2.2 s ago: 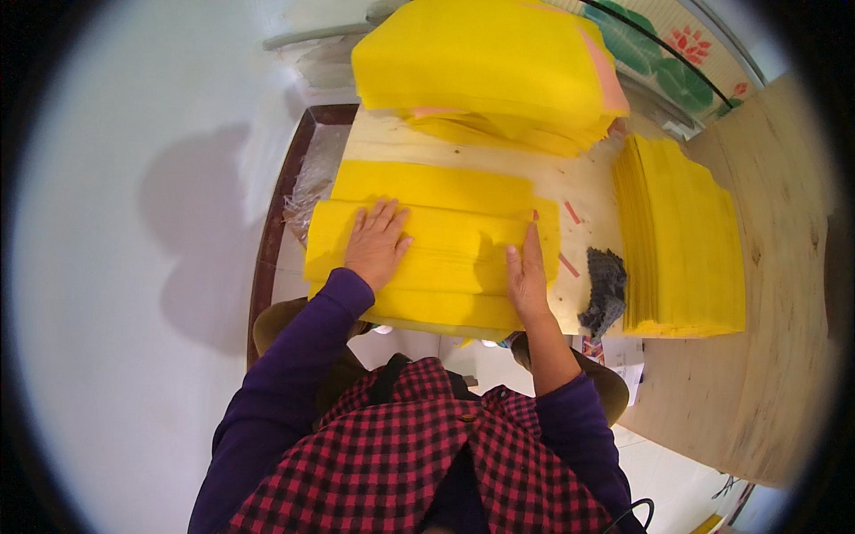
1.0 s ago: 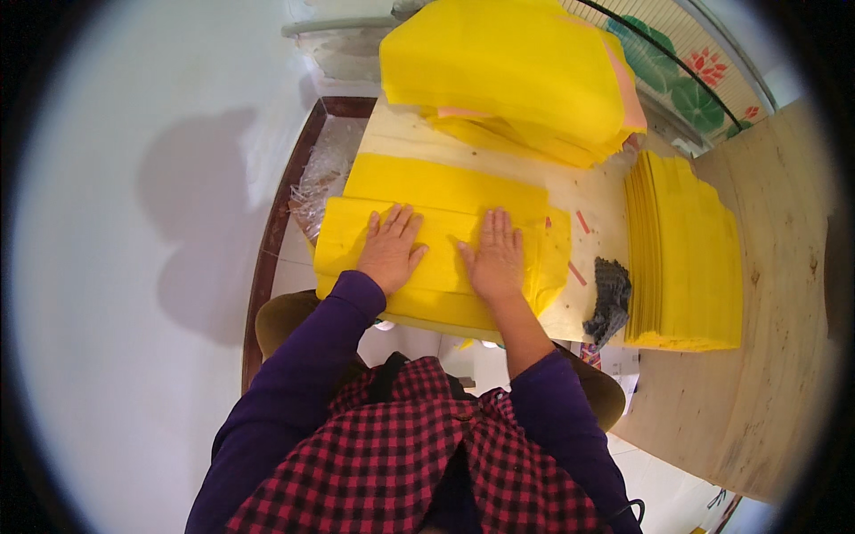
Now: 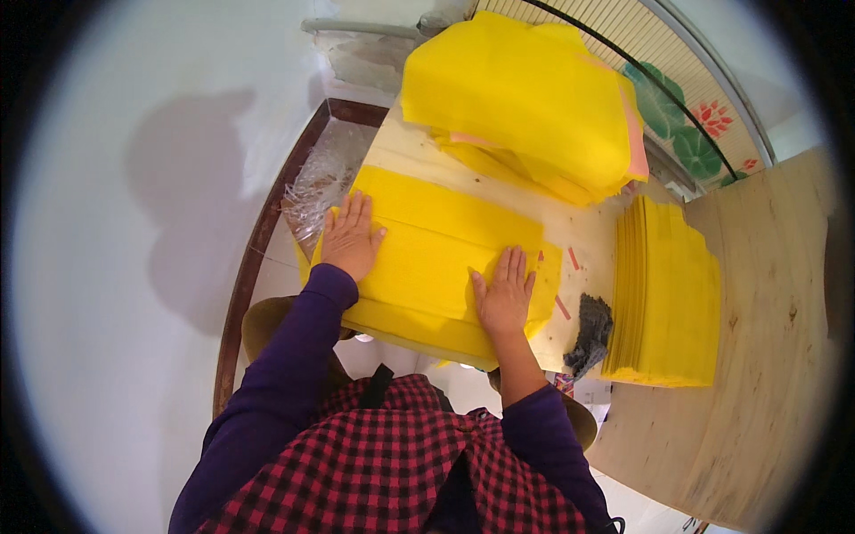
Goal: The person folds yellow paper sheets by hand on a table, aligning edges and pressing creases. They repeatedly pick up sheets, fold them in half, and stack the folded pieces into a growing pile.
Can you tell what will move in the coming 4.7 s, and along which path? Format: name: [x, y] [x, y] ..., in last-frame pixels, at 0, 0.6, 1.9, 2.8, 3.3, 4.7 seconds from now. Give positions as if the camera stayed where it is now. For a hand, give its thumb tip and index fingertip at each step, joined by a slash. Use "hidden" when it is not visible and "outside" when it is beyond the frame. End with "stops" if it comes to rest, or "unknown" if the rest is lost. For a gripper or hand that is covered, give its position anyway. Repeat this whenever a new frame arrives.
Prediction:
folded yellow paper: [427, 271] [410, 269] [422, 267] [448, 293] [485, 363] [717, 326]
left hand: [382, 231]/[369, 198] [376, 230]/[361, 197] [372, 227]/[357, 195] [375, 339]/[396, 350] [416, 316]/[443, 309] [737, 274]/[737, 268]

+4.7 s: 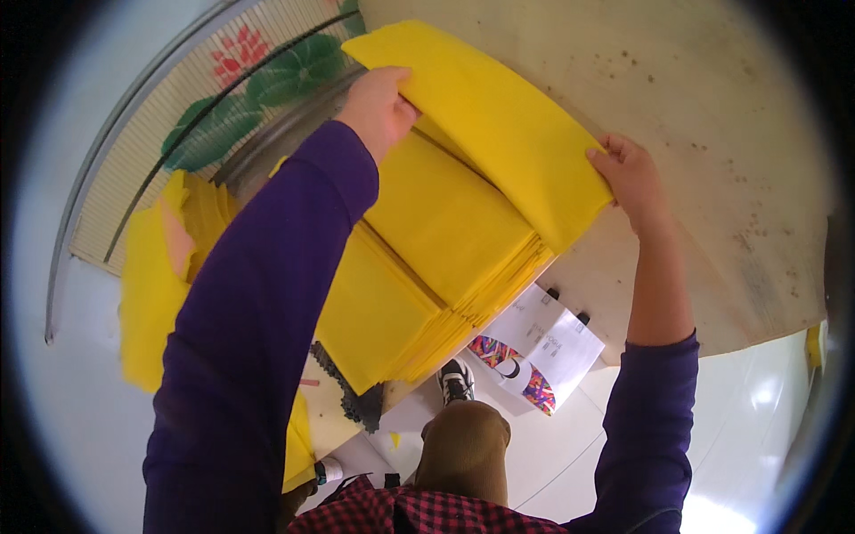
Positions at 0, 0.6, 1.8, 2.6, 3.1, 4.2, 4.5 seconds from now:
folded yellow paper: [497, 123] [497, 142] [495, 138] [467, 130] stops
thin bunch of yellow paper sheets: [219, 432] [219, 432] [219, 432] [219, 432] [219, 432] [236, 438] [237, 439]
left hand: [404, 64]/[408, 58] [413, 86]/[412, 83] [393, 66]/[382, 71] [135, 395]/[130, 369] [222, 493]/[217, 482] [236, 461]/[217, 448] [234, 459]/[220, 448]
right hand: [590, 149]/[587, 154] [573, 139]/[575, 129] [583, 161]/[584, 148] [524, 388]/[518, 373] [373, 474]/[364, 467] [300, 402]/[284, 377] [295, 394]/[278, 371]

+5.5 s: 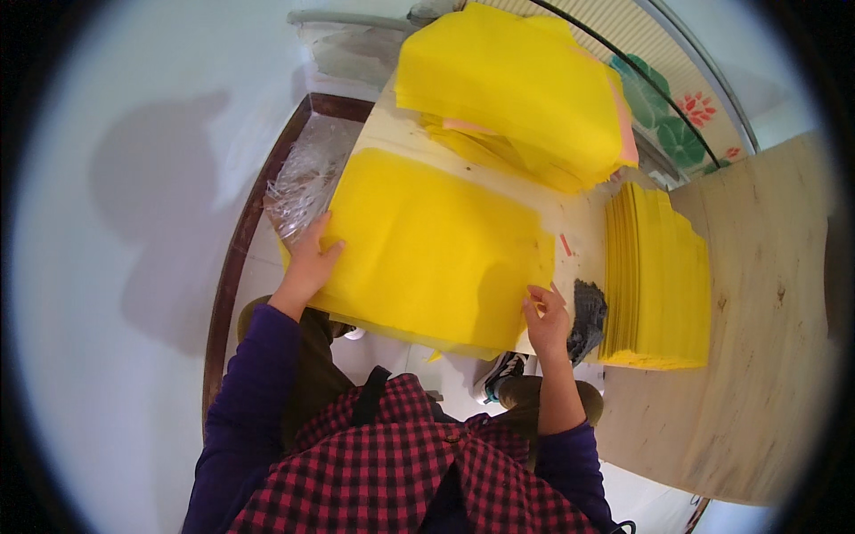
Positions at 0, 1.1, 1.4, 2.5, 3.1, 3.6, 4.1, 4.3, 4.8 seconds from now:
thin bunch of yellow paper sheets: [427, 250] [429, 258] [413, 266] [410, 270] [410, 269] [407, 267] [405, 269] [404, 270] [402, 262]
left hand: [339, 244]/[328, 214] [291, 229]/[295, 221] [272, 245]/[274, 234] [277, 263]/[278, 248] [279, 263]/[282, 248] [278, 251]/[282, 234] [294, 255]/[299, 232] [293, 259]/[298, 234] [295, 262]/[301, 241]
right hand: [525, 302]/[530, 290] [501, 352]/[506, 339] [488, 348]/[495, 333] [506, 267]/[523, 251] [506, 268]/[522, 253] [483, 292]/[497, 271] [465, 293]/[479, 275] [475, 274]/[484, 253] [470, 219]/[474, 207]

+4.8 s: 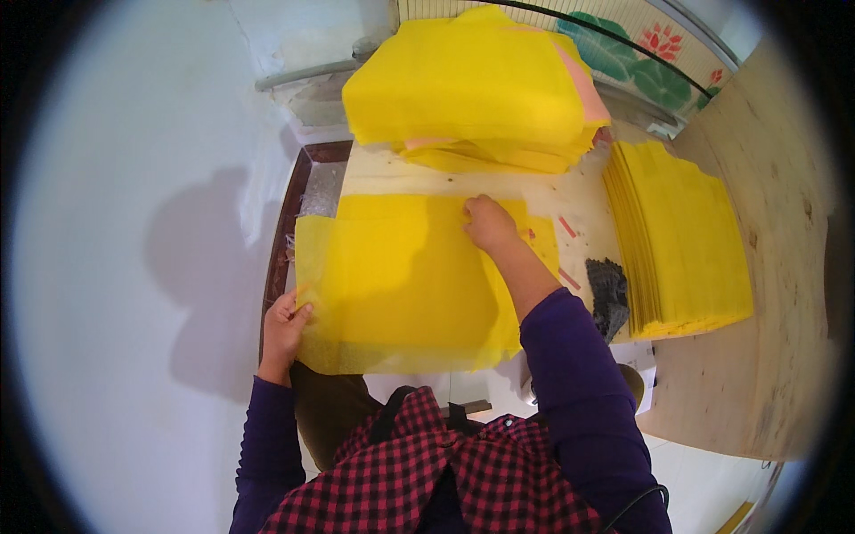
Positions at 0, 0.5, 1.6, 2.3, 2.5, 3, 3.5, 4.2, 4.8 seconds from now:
thin bunch of yellow paper sheets: [407, 284] [408, 285] [418, 276] [433, 271] [436, 269] [446, 270] [444, 273] [453, 271] [461, 273]
left hand: [309, 304]/[312, 284] [313, 305]/[317, 290] [315, 293]/[320, 282] [407, 289]/[408, 252] [449, 272]/[456, 242] [492, 219]/[520, 217] [494, 218]/[512, 226] [497, 216]/[509, 221] [492, 213]/[502, 211]
right hand: [468, 227]/[469, 215] [473, 214]/[474, 215] [492, 205]/[496, 203] [506, 224]/[524, 199] [504, 259]/[523, 232] [484, 295]/[493, 265] unknown

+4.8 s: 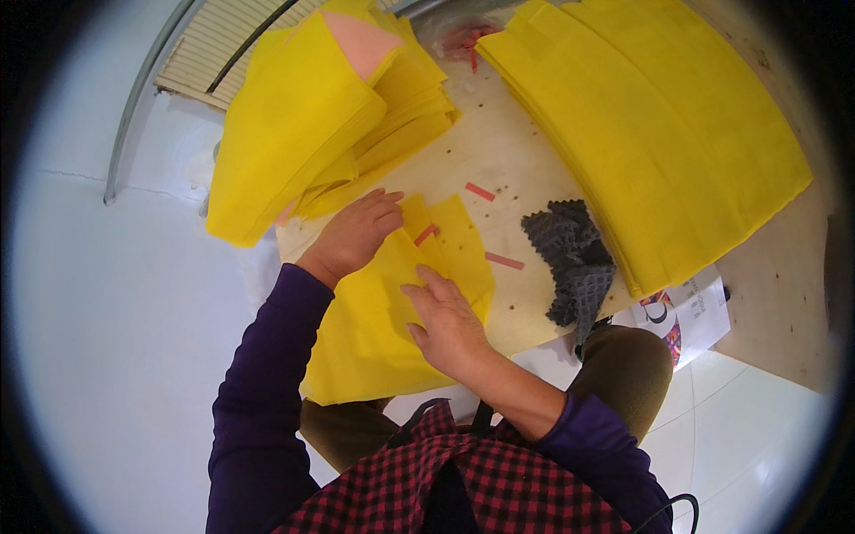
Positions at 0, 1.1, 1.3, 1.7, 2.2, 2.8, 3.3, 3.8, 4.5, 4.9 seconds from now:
thin bunch of yellow paper sheets: [371, 318] [342, 330] [329, 339] [309, 319] [255, 240] [249, 145] [280, 118] [287, 122] stops
left hand: [386, 232]/[395, 223] [301, 321]/[250, 271] [278, 337]/[225, 306] [259, 332]/[260, 304] [214, 292]/[216, 269] [195, 192]/[199, 181] [218, 152]/[224, 145] [219, 159]/[230, 154] [333, 349]/[324, 328] [334, 365]/[325, 348]
right hand: [415, 325]/[411, 284] [369, 314]/[367, 304] [346, 335]/[334, 316] [257, 327]/[258, 313] [266, 130]/[270, 115] [295, 28]/[309, 24] [327, 14]/[338, 10] [335, 10]/[352, 0] [494, 298]/[492, 281] [445, 237]/[438, 224]

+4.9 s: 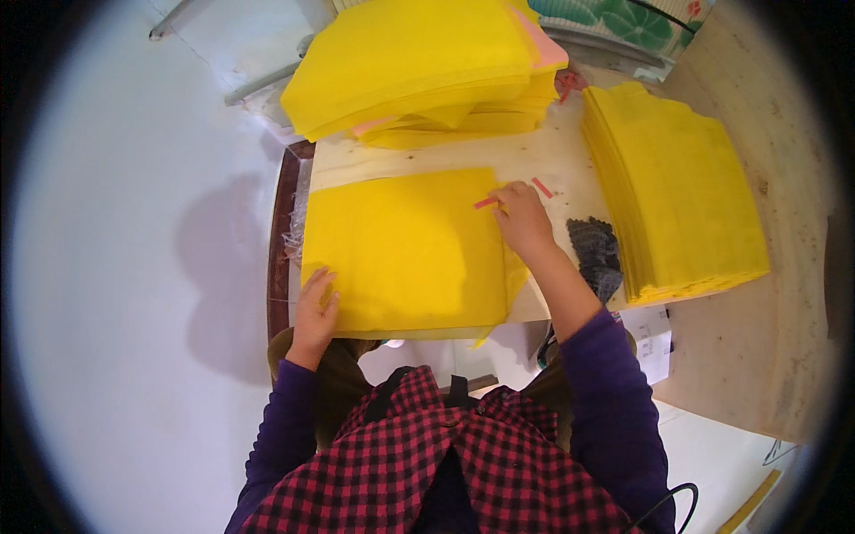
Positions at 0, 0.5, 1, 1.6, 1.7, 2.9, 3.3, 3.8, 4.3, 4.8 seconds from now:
small red paper strip: [486, 202] [505, 198] [532, 213] [540, 216] stops
left hand: [334, 295]/[331, 275] [338, 299]/[336, 279] [347, 295]/[346, 279] [339, 287]/[340, 274] [340, 286]/[341, 272] [336, 241]/[343, 231] [330, 251]/[336, 243] [322, 244]/[330, 232] [325, 245]/[331, 235] [330, 266]/[338, 257]
right hand: [497, 210]/[495, 198] [509, 203]/[513, 201] [528, 218]/[528, 215] [476, 272]/[472, 266] [477, 270]/[474, 263] [477, 221]/[478, 207] [478, 242]/[479, 224] [470, 239]/[469, 224] [464, 248]/[465, 233] [462, 271]/[462, 256]

